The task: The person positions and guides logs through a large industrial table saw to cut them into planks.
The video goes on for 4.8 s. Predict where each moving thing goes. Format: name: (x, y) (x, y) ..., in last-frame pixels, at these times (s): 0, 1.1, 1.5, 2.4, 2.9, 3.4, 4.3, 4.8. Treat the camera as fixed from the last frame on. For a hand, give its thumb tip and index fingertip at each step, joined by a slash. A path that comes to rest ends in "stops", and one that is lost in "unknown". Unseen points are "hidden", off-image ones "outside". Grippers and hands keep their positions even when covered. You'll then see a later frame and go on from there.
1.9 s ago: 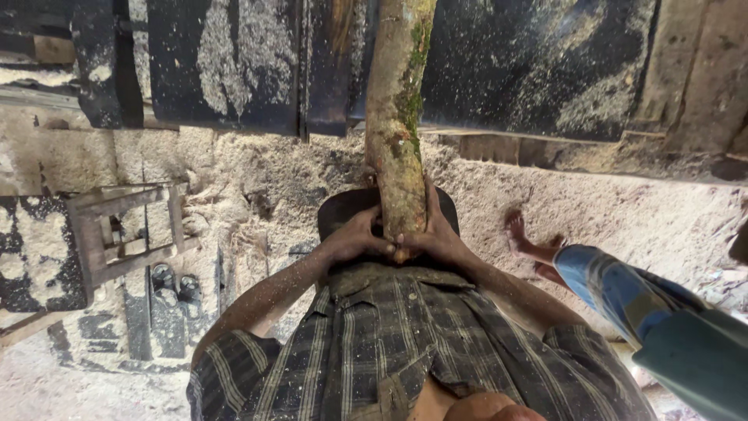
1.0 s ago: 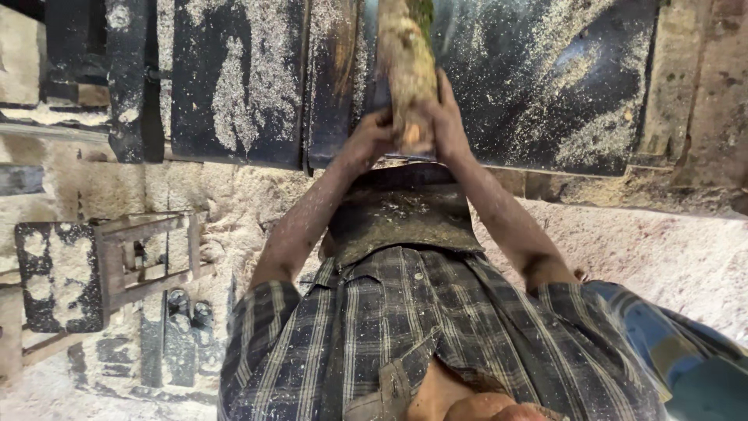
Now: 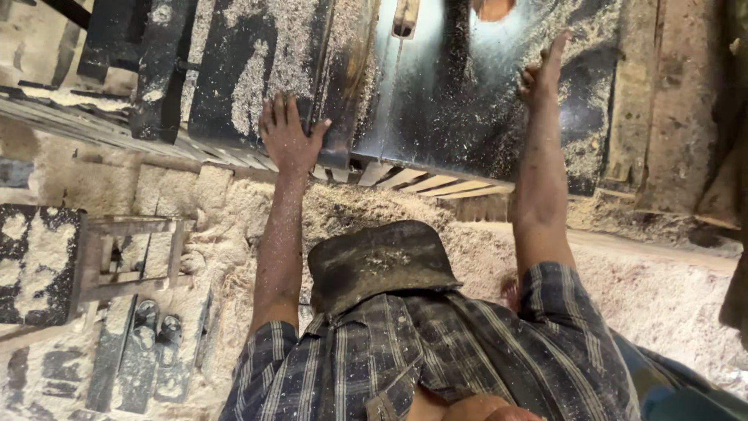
pale mossy log: (494, 8) (411, 217) (398, 192) (340, 161) (337, 154) (336, 127) hidden hidden
green log with knotted end: hidden hidden hidden hidden hidden hidden (536, 152) (589, 245)
left hand: (325, 120)/(286, 94) (412, 353)/(397, 312) (399, 332)/(382, 291) (336, 256)/(338, 234) (315, 264)/(303, 231) (306, 242)/(301, 223) (414, 298)/(415, 275) (583, 326)/(544, 265)
right hand: (569, 32)/(553, 44) (396, 313)/(417, 259) (383, 295)/(399, 242) (328, 219)/(351, 181) (344, 222)/(368, 197) (460, 258)/(455, 246) (561, 319)/(544, 298) (569, 320)/(541, 283)

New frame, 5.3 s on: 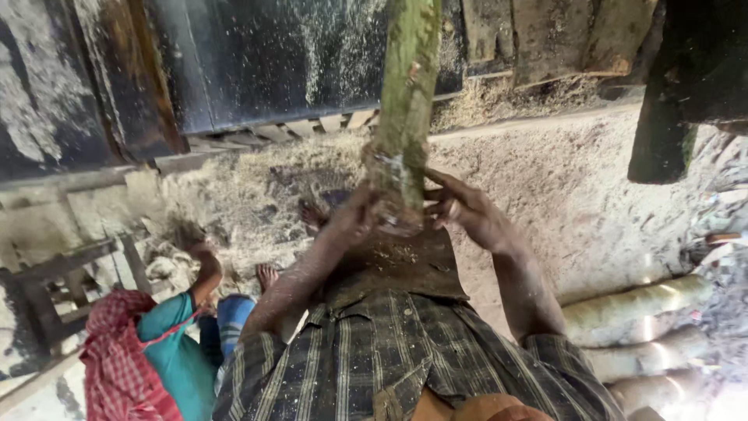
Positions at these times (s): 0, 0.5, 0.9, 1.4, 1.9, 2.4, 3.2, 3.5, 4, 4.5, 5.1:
green log with knotted end: (407, 111) (462, 112) (397, 130) (339, 60) (278, 42) (248, 46) outside outside outside (136, 17) (221, 44)
left hand: (381, 188)/(397, 172) (477, 241)/(438, 155) (364, 245)/(352, 194) (339, 145)/(295, 104) (322, 115)/(248, 81) (260, 161)/(205, 103) (99, 115)/(33, 46) (87, 92)/(30, 24) (105, 25)/outside (156, 145)/(74, 90) (230, 122)/(255, 118)
right hand: (436, 201)/(433, 159) (492, 158)/(448, 141) (394, 211)/(417, 165) (369, 121)/(348, 108) (316, 67)/(295, 65) (253, 102)/(249, 107) outside outside outside (121, 25)/(165, 21) (218, 84)/(252, 32)

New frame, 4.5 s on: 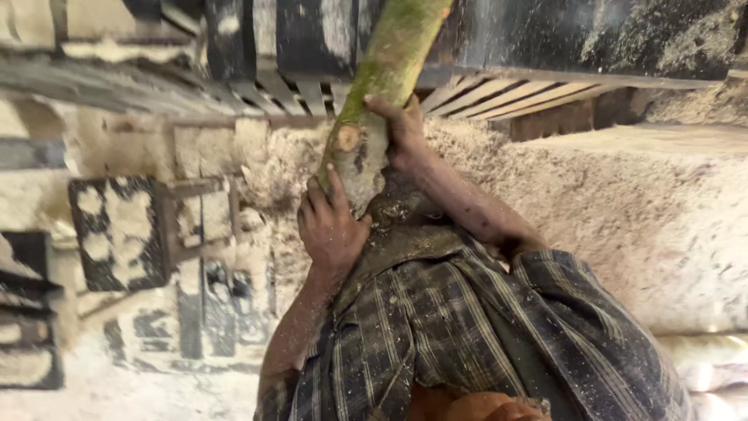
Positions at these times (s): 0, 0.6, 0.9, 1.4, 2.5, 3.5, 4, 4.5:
green log with knotted end: (379, 94) (439, 115) (451, 125) (478, 135) (457, 111) (440, 24) outside outside
left hand: (367, 209)/(323, 167) (429, 188)/(436, 175) (440, 218)/(432, 182) (467, 195)/(483, 179) (476, 237)/(441, 193) (461, 138)/(432, 110) (450, 62)/(424, 57) outside/(407, 0)
right hand: (370, 104)/(388, 87) (438, 161)/(476, 110) (446, 230)/(467, 166) (471, 178)/(527, 129) (458, 183)/(489, 142) (449, 61)/(470, 34) outside outside

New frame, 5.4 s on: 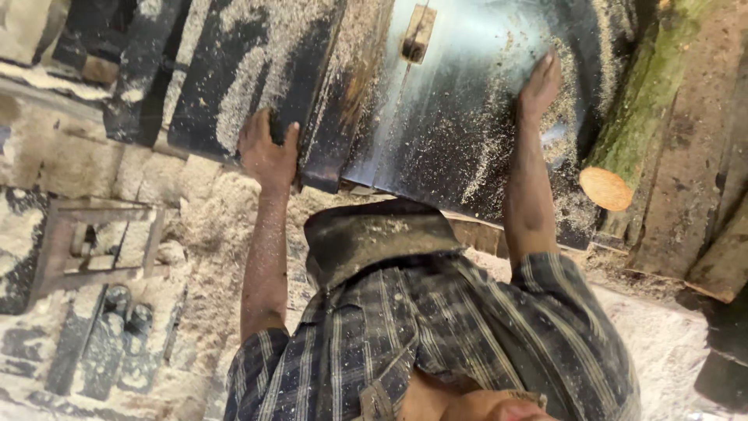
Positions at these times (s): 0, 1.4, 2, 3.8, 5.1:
green log with knotted end: hidden (412, 214) (416, 195) hidden (397, 196)
left hand: (292, 125)/(266, 110) (385, 338)/(380, 280) (387, 313)/(376, 256) (331, 123)/(299, 102) (364, 307)/(361, 279)
right hand: (552, 53)/(541, 51) (372, 303)/(422, 261) (384, 276)/(425, 239) (497, 26)/(507, 18) (367, 252)/(405, 213)

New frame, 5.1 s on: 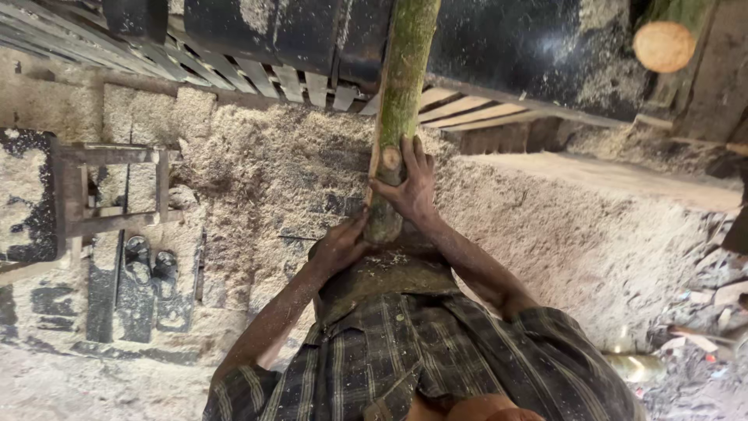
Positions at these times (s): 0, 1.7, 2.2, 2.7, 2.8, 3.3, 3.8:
green log with freshly cut end: (671, 33) (599, 52) (517, 104) (435, 155) (440, 145) (424, 143) (409, 137)
left hand: (372, 239)/(367, 211) (344, 77)/(329, 38) unknown
right hand: (371, 183)/(409, 135) (563, 22)/outside unknown

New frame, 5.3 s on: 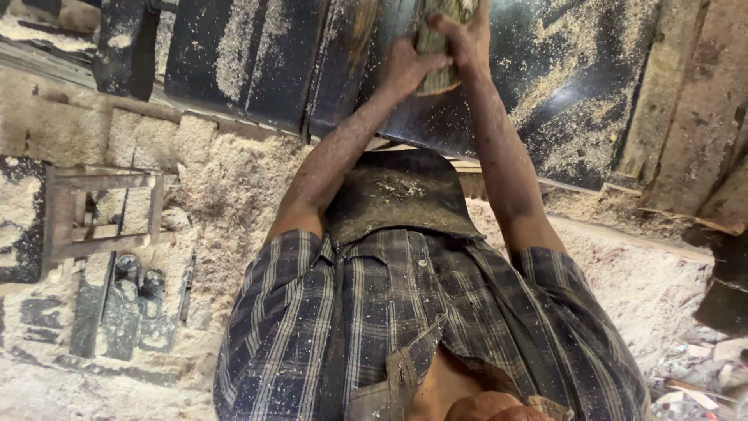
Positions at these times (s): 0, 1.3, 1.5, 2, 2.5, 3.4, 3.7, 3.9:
green log with freshly cut end: (442, 41) (427, 134) (429, 125) (438, 76) (435, 33) (521, 48) (548, 53) (522, 105)
left hand: (444, 64)/(433, 53) (418, 209)/(405, 172) (420, 198)/(410, 165) (429, 127)/(413, 106) (426, 68)/(417, 54) (299, 73)/(272, 49) (293, 75)/(270, 52) (291, 85)/(269, 61)
right hand: (436, 26)/outside (418, 187)/(454, 143) (423, 175)/(455, 135) (440, 103)/(470, 68) (461, 24)/(470, 2) outside (556, 32)/(606, 24) (519, 93)/(580, 64)

